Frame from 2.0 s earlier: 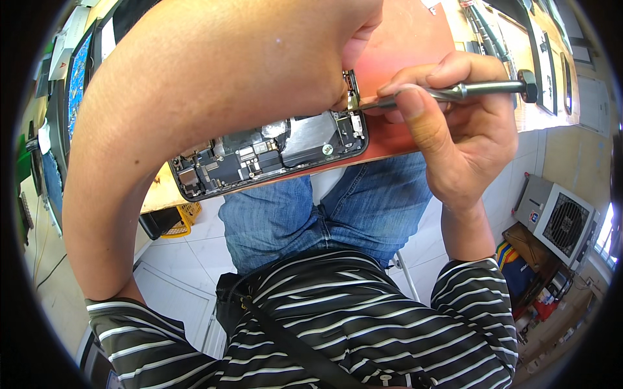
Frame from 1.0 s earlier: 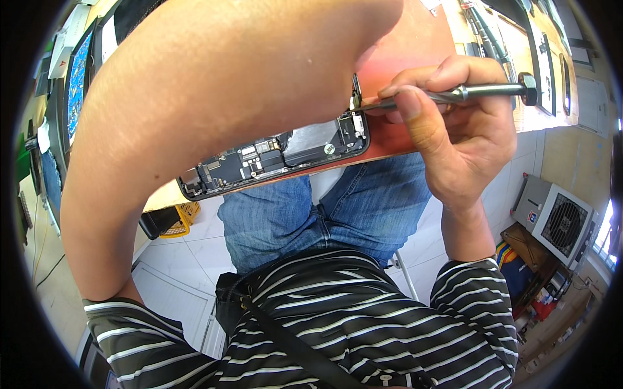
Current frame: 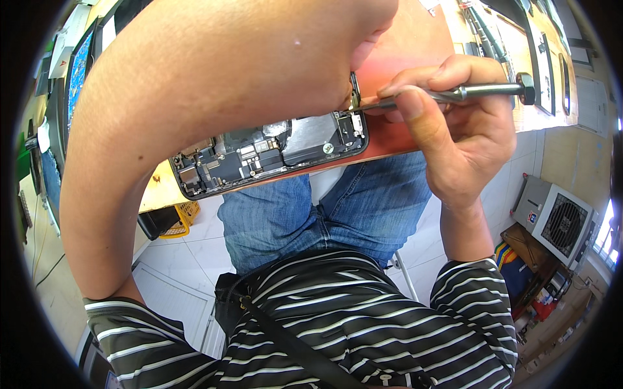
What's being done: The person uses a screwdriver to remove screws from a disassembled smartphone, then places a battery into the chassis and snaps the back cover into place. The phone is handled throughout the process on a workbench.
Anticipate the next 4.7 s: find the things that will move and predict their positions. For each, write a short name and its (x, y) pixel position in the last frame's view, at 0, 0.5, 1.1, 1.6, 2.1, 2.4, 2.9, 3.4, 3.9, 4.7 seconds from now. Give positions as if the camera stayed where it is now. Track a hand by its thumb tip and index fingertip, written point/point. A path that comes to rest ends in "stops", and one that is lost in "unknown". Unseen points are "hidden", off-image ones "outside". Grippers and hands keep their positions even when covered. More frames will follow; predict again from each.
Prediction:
black-capped precision screwdriver: (457, 94) (455, 94) (453, 89) (452, 90) (448, 82) (449, 83) (450, 89) (458, 73) (473, 92) (486, 112)
open smartphone chassis: (270, 141) (269, 147) (266, 141) (267, 139) (265, 132) (264, 131) (266, 133) (263, 127) (262, 104) (263, 102)
left hand: (356, 96)/(341, 55) (335, 71)/(341, 47) (347, 87)/(352, 54) (335, 90)/(332, 61) (329, 94)/(323, 67) (328, 94)/(314, 78) (331, 86)/(318, 73) (328, 78)/(318, 59) (330, 150)/(329, 143) (326, 143)/(331, 136)
right hand: (403, 99)/(433, 73) (401, 100)/(429, 72) (404, 93)/(431, 69) (401, 94)/(424, 70) (397, 87)/(421, 61) (401, 85)/(422, 62) (394, 92)/(421, 65) (425, 73)/(438, 53) (446, 85)/(458, 71) (443, 112)/(521, 43)

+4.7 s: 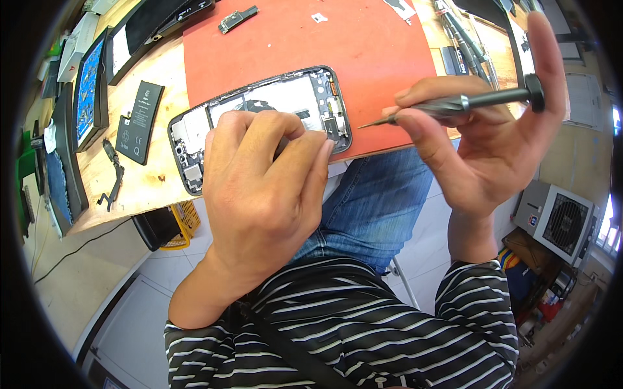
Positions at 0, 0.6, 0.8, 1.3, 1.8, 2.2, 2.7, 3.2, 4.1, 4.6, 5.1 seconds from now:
black-capped precision screwdriver: (458, 104) (416, 117) (402, 120) (387, 114) (374, 110) (442, 41) (430, 48) stops
open smartphone chassis: (259, 109) (258, 108) (257, 107) (256, 108) (259, 106) (260, 101) (261, 105) (262, 100) (303, 111) stops
left hand: (316, 145)/(319, 138) (322, 149)/(318, 144) (323, 146)/(319, 141) (325, 151)/(318, 147) (318, 143)/(315, 140) (316, 135)/(313, 132) (309, 140)/(309, 133) (309, 135)/(315, 122) (305, 131)/(319, 118) (308, 142)/(323, 123) (309, 108)/(301, 95)
right hand: (416, 108)/(484, 35) (368, 126)/(471, 6) (368, 139)/(395, 19) (346, 152)/(336, 96) (355, 134)/(350, 45) (437, 56)/(444, 32) (471, 35)/(474, 37) (462, 31)/(466, 31) outside outside (424, 43)/(435, 25)

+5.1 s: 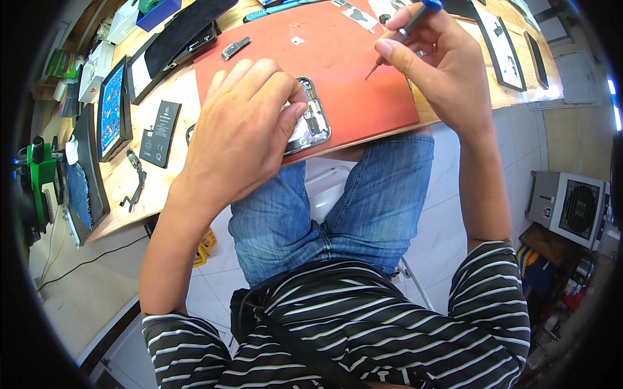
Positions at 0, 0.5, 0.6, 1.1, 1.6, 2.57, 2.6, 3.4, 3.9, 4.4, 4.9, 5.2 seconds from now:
blue-capped precision screwdriver: (403, 34) (398, 73) (393, 73) (396, 87) (415, 70) (407, 53) (407, 53) (421, 41) (375, 80) (343, 72) (313, 88) (304, 84)
open smartphone chassis: (308, 119) (308, 119) (308, 119) (308, 119) (308, 119) (308, 119) (308, 119) (308, 119) (269, 122) (258, 118) stops
left hand: (296, 113)/(288, 103) (286, 127)/(278, 119) (288, 128)/(280, 118) (302, 135)/(301, 127) (319, 104)/(308, 100) (309, 62)/(310, 53) (308, 61)/(310, 51) (313, 85)/(298, 75) (283, 142)/(300, 121) (279, 165)/(317, 132) stops
right hand: (384, 45)/(393, 28) (376, 74)/(422, 10) (365, 79)/(423, 4) (368, 97)/(420, 20) (392, 74)/(448, 15) (383, 58)/(435, 15) (383, 57)/(435, 14) (388, 62)/outside (369, 89)/outside (342, 97)/outside (322, 102)/(254, 40) (324, 103)/(247, 54)

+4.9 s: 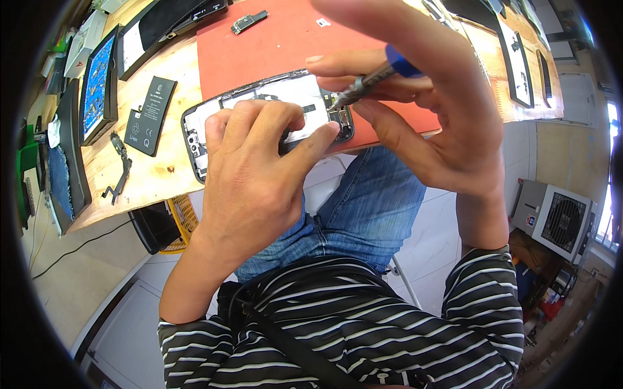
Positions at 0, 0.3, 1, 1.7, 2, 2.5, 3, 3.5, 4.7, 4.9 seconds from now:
black-capped precision screwdriver: (429, 34) (429, 34) (429, 34) (429, 34) (429, 34) (429, 34) (429, 34) (429, 34) (466, 47) (436, 66)
blue-capped precision screwdriver: (364, 84) (355, 76) (357, 78) (339, 74) (453, 43) (432, 48) (432, 51) (449, 44) (434, 54) (434, 54)
open smartphone chassis: (268, 103) (268, 103) (267, 103) (267, 104) (297, 99) stops
left hand: (287, 159)/(334, 124) (292, 160)/(333, 128) (296, 158)/(335, 127) (300, 160)/(328, 131) (292, 121)/(319, 102) (290, 128)/(319, 111) (301, 138)/(325, 112) (330, 63)/(323, 56) (315, 134)/(306, 130) (319, 137)/(313, 130)
right hand: (360, 98)/(312, 9) (363, 100)/(297, 26) (341, 95)/(270, 31) (350, 97)/(283, 41) (429, 41)/(482, 1) (425, 44)/(468, 16) (420, 50)/(469, 18) (443, 58)/(453, 13) (465, 39)/(476, 8) (426, 63)/(471, 12)

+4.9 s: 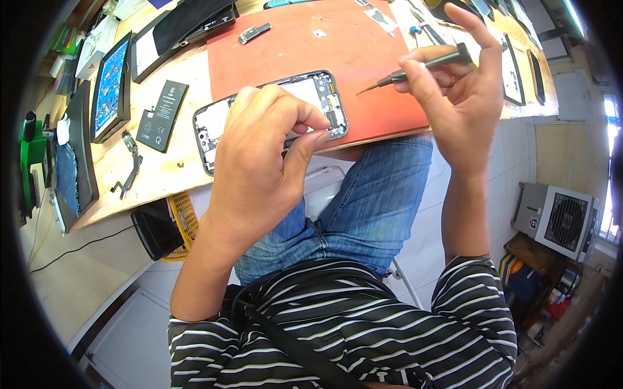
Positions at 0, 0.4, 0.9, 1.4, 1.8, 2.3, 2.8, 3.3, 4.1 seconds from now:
black-capped precision screwdriver: (421, 67) (442, 80) (431, 98) (417, 97) (415, 92) (408, 97) (395, 100) (374, 110) (368, 115)
open smartphone chassis: (297, 102) (297, 102) (297, 102) (297, 102) (269, 98) (266, 107) (264, 108) (265, 110) (265, 103)
left hand: (317, 136)/(310, 128) (317, 132)/(308, 125) (325, 135)/(308, 128) (327, 137)/(314, 130) (325, 147)/(322, 111) (321, 151)/(319, 125) stops
right hand: (411, 65)/(450, 15) (416, 82)/(477, 18) (404, 106)/(472, 28) (386, 112)/(466, 7) (382, 112)/(443, 24) (380, 118)/(429, 27) (371, 117)/(417, 23) (360, 126)/(360, 41) (361, 139)/(349, 66)

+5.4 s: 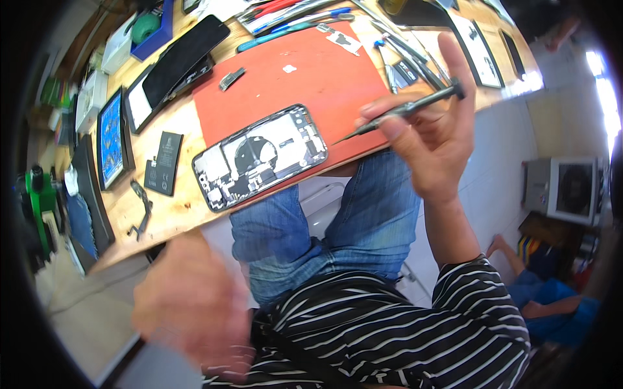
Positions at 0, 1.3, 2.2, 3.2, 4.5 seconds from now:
black-capped precision screwdriver: (406, 109) (399, 160) (406, 143) (373, 97) (347, 92)
open smartphone chassis: (259, 156) (259, 156) (259, 156) (292, 138) (258, 146)
small dark rectangular phone component: (232, 79) (234, 76) (318, 120) (355, 117) (318, 122)
left hand: (261, 345)/(249, 328) (216, 95)/(209, 77) (296, 123)/(324, 85) (283, 155)/(288, 136) (284, 169)/(288, 142)
right hand: (385, 119)/(433, 41) (387, 155)/(393, 161) (378, 150)/(383, 142) (372, 129)/(342, 99) (326, 136)/(311, 96)

